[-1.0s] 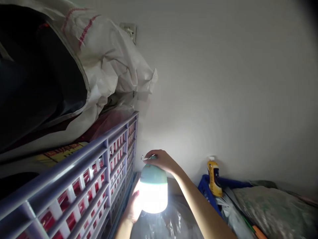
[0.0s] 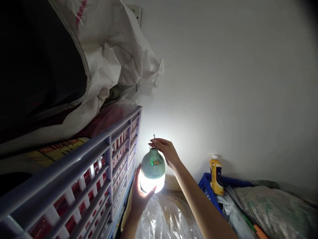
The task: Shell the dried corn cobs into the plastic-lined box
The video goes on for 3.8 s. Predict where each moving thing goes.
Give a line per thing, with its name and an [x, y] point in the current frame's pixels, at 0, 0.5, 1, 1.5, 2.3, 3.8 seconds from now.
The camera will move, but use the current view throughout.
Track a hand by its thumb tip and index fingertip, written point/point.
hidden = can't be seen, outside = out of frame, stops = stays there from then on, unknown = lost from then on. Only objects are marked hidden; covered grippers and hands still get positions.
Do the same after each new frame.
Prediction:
green LED bulb lamp with hook: [153, 171] [145, 168] [140, 164] [142, 159] [141, 157] [141, 155]
clear plastic liner bag: [165, 216] [165, 216] [165, 216] [165, 216] [165, 216] [166, 228]
left hand: [153, 183]/[140, 165] [150, 178]/[137, 167] [148, 173]/[131, 165] [147, 173]/[135, 164] [143, 171]/[130, 164] [168, 202]/[168, 189]
right hand: [154, 140]/[151, 141] [150, 139]/[147, 141] [141, 137]/[139, 141] [136, 131]/[135, 136] [134, 130]/[134, 136] outside/[171, 218]

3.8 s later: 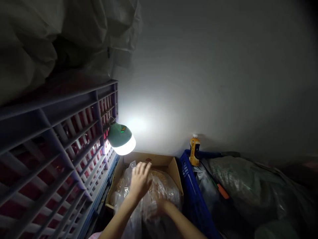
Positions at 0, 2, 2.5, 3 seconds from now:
clear plastic liner bag: [147, 198] hidden [154, 192] [151, 195]

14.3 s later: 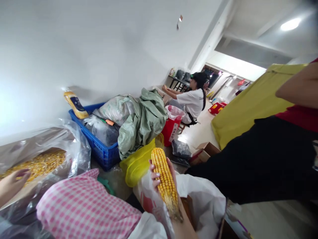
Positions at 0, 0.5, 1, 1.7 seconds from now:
dried yellow corn cob: hidden hidden [45, 186] [33, 183]

